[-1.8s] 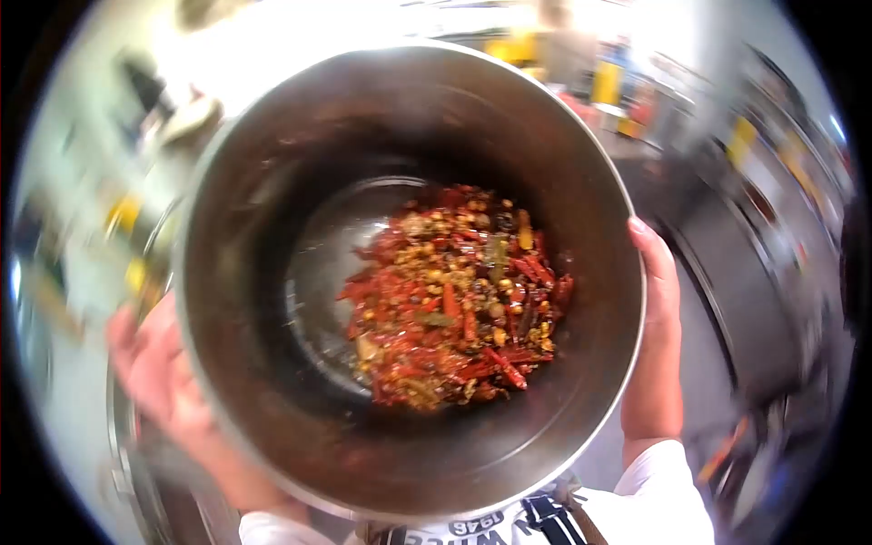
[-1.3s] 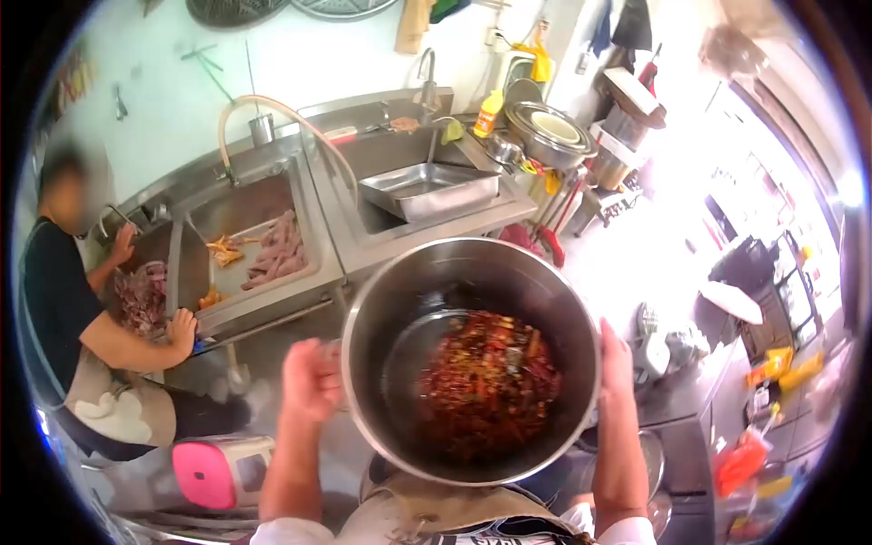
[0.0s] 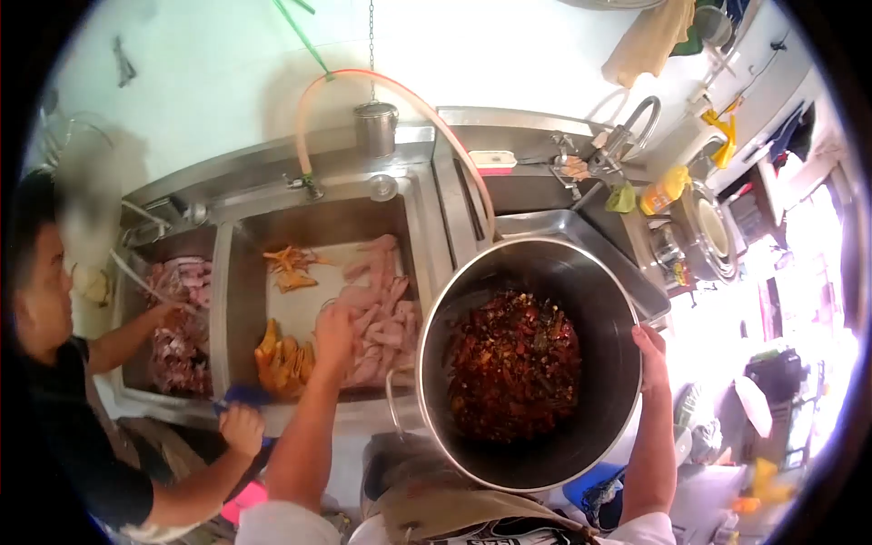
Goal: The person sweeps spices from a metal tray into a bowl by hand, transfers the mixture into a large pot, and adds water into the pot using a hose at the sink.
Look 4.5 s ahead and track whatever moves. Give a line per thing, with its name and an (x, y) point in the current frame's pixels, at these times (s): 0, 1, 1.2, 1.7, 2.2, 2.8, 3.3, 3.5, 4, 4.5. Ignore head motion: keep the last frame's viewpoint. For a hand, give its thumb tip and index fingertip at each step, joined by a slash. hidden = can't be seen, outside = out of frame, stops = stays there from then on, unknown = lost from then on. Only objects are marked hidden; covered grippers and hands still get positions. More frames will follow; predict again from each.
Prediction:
translucent hose with red stripe: (395, 86) (470, 74) (472, 59) (684, 77) (477, 85) (547, 157) (508, 113) (484, 118) (453, 108) (416, 68)
left hand: (345, 295)/(360, 316) (406, 29)/(419, 43) (358, 21)/(376, 31) outside (318, 200)/(299, 192) (288, 178)/(289, 173) (343, 254)/(348, 271) (351, 369)/(362, 361) (444, 419)/(404, 387) (432, 415)/(397, 385)
right hand: (635, 331)/(634, 325) (637, 335)/(665, 324) (632, 237)/(676, 211) (701, 133)/(714, 157) (606, 334)/(616, 346) (603, 320)/(621, 319) (621, 301)/(633, 294) (624, 302)/(632, 293) (593, 314)/(600, 290) (536, 278)/(545, 263)

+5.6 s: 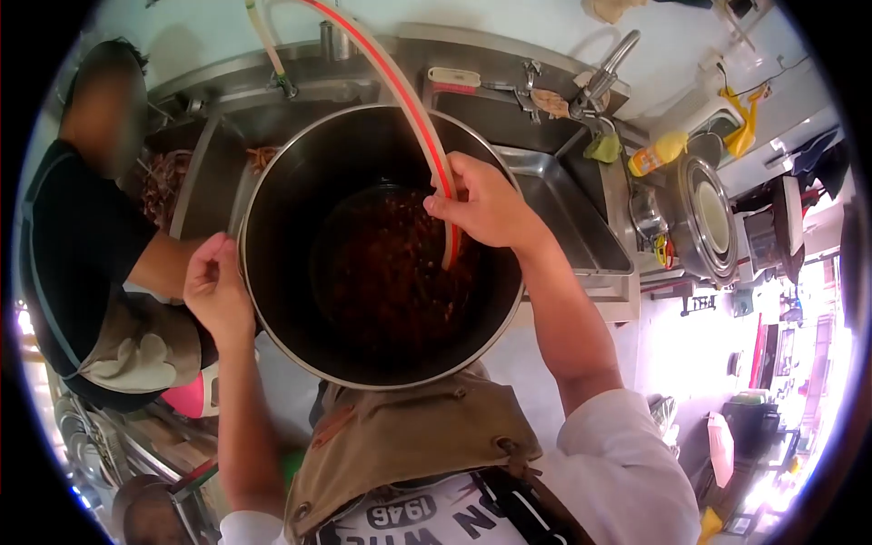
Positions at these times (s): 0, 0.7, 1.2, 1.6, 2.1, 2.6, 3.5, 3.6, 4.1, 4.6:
translucent hose with red stripe: (361, 41) (411, 59) (402, 63) (403, 63) (401, 58) (377, 67) (417, 69) (419, 69) (410, 51) outside
left hand: (220, 245)/(217, 237) (252, 234)/(256, 272) (261, 239)/(252, 273) (258, 237)/(250, 273) (262, 243)/(249, 279) (258, 239)/(247, 277) (255, 239)/(245, 279) (255, 239)/(246, 278) (259, 242)/(254, 278) (253, 239)/(243, 274)
right hand: (430, 203)/(440, 186) (437, 185)/(455, 194) (433, 195)/(449, 202) (435, 181)/(448, 203) (442, 165)/(451, 198) (439, 180)/(468, 186) (442, 176)/(467, 187) (442, 174)/(467, 187) (446, 175)/(466, 187) (450, 165)/(463, 183)

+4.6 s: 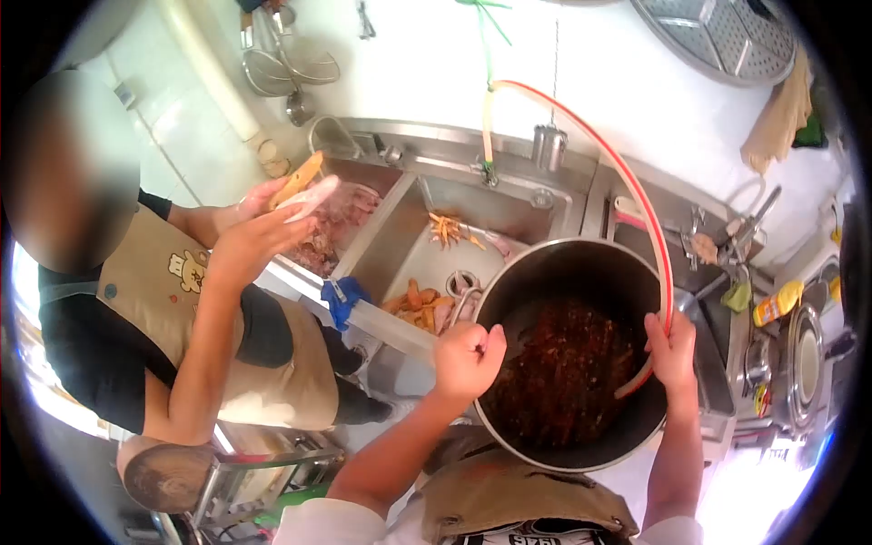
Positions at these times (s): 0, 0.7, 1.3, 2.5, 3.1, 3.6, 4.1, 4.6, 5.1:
large stainless steel pot: (572, 354) (556, 367) (549, 371) (549, 375) (562, 365) stops
translucent hose with red stripe: (599, 142) (570, 122) (564, 121) (578, 126) (595, 134) (598, 135) (601, 138) (597, 135) (595, 134)
left hand: (499, 329)/(480, 352) (491, 337)/(472, 357) (486, 341)/(467, 363) (484, 341)/(466, 363) (489, 338)/(470, 360) (487, 339)/(484, 331) (487, 340)/(488, 323) (492, 343)/(490, 330) (493, 340)/(493, 332)

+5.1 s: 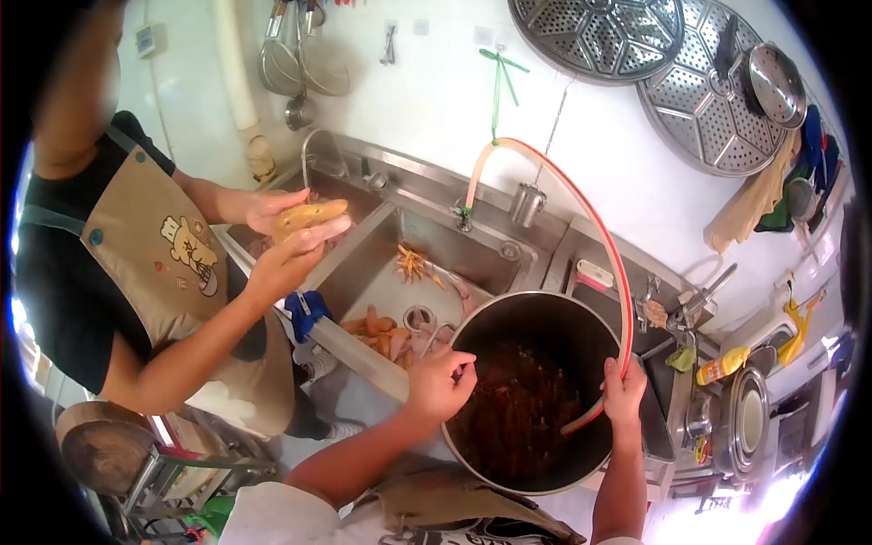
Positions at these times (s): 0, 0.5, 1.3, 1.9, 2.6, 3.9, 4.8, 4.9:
translucent hose with red stripe: (583, 203) (587, 202) (623, 266) (616, 271) (615, 263) (603, 266) stops
right hand: (610, 360)/(611, 373) (611, 358)/(612, 373) (614, 356)/(613, 366) (610, 357)/(617, 365) (610, 356)/(618, 363) (586, 352)/(600, 360) (599, 347)/(606, 352) (597, 348)/(604, 353)

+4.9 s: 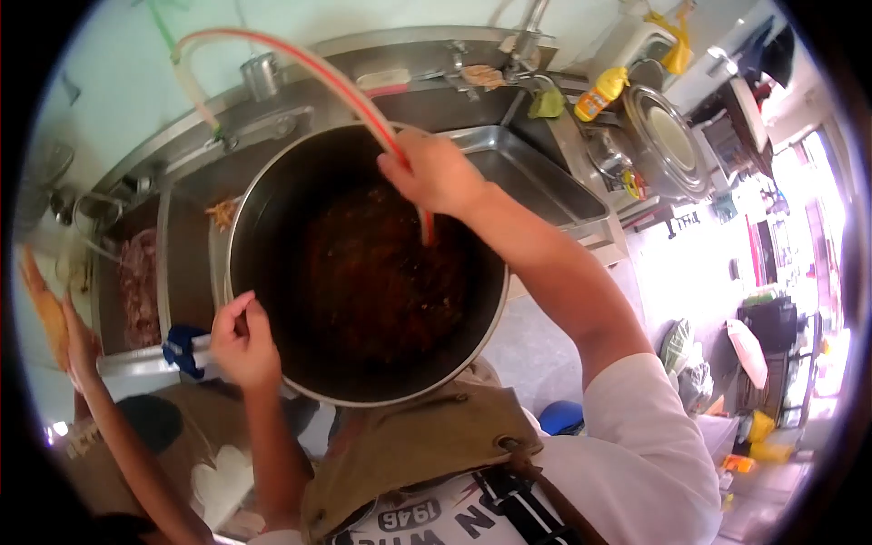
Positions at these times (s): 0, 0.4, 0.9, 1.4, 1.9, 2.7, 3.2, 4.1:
large stainless steel pot: (368, 263) (370, 225) (345, 263) (288, 301) (291, 303) (279, 310) (285, 311) (281, 319)
translucent hose with red stripe: (313, 65) (333, 68) (274, 38) (241, 40) (240, 41) (228, 35) (233, 34) (225, 35)
left hand: (251, 302)/(249, 294) (244, 301)/(241, 293) (242, 296)/(238, 286) (231, 315)/(244, 331) (242, 307)/(246, 334) (238, 313)/(240, 338) (239, 314)/(242, 340) (232, 320)/(240, 341)

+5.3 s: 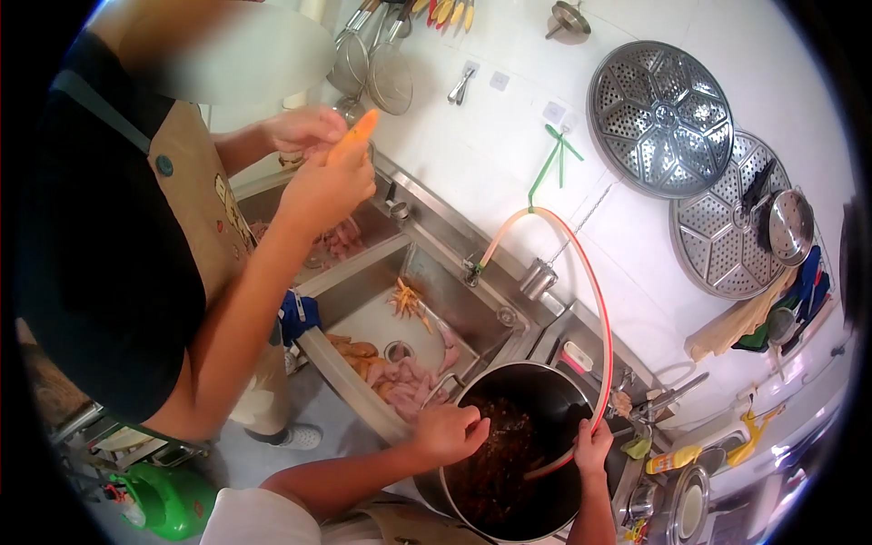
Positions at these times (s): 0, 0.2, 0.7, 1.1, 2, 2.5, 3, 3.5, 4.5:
translucent hose with red stripe: (589, 271) (587, 269) (585, 265) (606, 309) (615, 339) (593, 275) (594, 274) (596, 282) (596, 283)

